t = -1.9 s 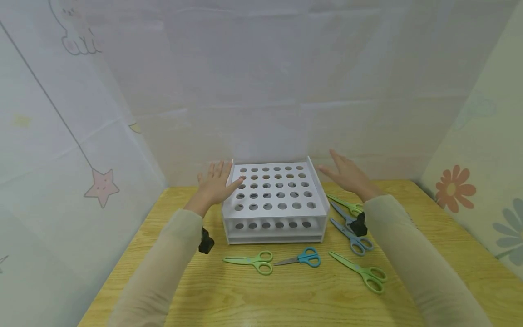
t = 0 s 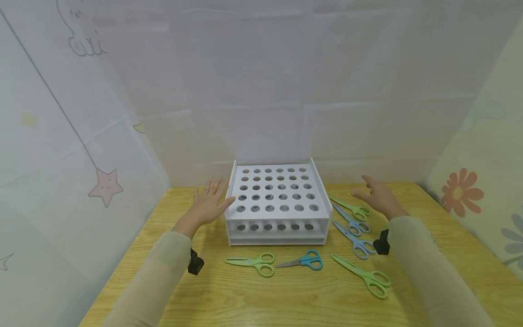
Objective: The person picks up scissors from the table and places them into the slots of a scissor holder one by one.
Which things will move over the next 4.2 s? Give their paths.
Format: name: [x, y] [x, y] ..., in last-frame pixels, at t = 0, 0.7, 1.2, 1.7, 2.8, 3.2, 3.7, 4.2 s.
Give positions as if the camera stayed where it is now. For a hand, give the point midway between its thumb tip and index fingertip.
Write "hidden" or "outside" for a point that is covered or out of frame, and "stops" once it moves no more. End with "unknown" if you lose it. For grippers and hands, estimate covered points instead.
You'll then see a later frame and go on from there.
right hand: [364, 184] [366, 194] [367, 200] [368, 206] [366, 214] [366, 215] [370, 212] [374, 205]

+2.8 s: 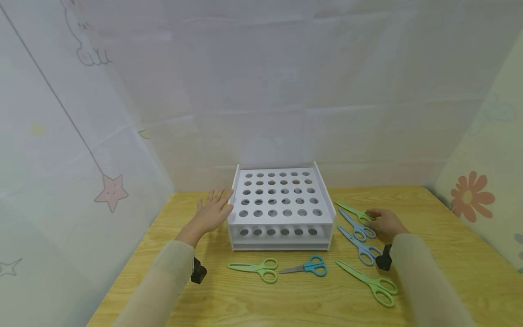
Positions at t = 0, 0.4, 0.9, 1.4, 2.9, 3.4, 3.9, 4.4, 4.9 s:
light green scissors: [358, 213] [360, 213] [364, 213] [367, 209] [358, 186] [351, 181] [346, 177] [341, 173] [337, 172]
right hand: [372, 218] [372, 219] [376, 216] [380, 209] [379, 191] [375, 183] [370, 179] [366, 176] [359, 172]

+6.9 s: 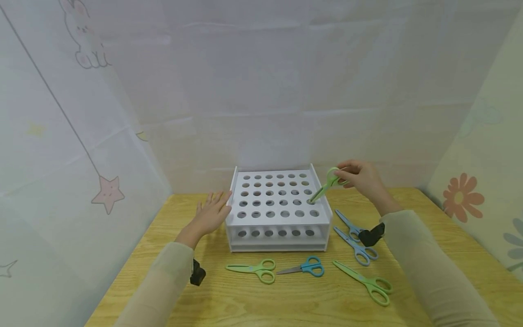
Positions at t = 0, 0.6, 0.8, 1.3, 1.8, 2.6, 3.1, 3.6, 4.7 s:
light green scissors: [328, 185] [324, 187] [322, 188] [320, 189] [317, 192] [313, 195] stops
right hand: [341, 171] [338, 174] [338, 173] [334, 176] [329, 180] [322, 185] [322, 186] [325, 185] [341, 182]

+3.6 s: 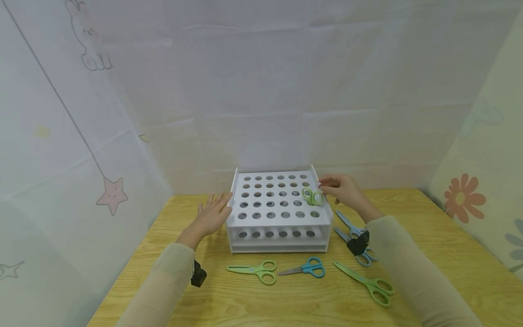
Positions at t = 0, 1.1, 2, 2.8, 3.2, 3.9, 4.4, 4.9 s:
right hand: [326, 185] [342, 183] [357, 190] [365, 203] [366, 208] [366, 218] [365, 224] [365, 230]

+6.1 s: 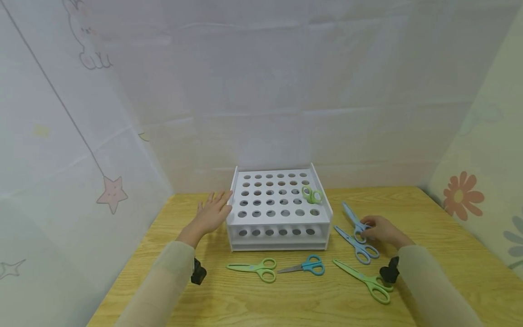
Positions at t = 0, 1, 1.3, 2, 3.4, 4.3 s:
light blue scissors: [358, 224] [370, 203] [371, 196] [362, 176] [332, 165] [317, 169]
right hand: [367, 231] [379, 205] [380, 197] [373, 175] [343, 162] [328, 165]

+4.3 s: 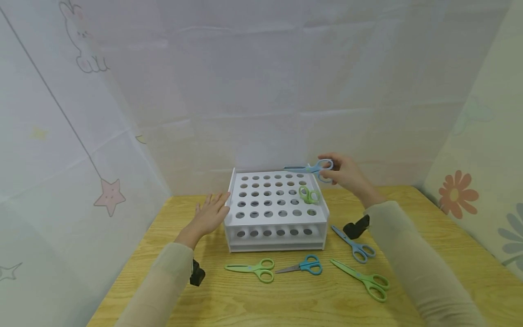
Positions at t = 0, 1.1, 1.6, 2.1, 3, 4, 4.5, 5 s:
light blue scissors: [314, 169] [300, 181] [299, 186] [296, 189] [288, 190] [283, 198] stops
right hand: [325, 165] [313, 172] [310, 175] [306, 177] [300, 177] [292, 188] stops

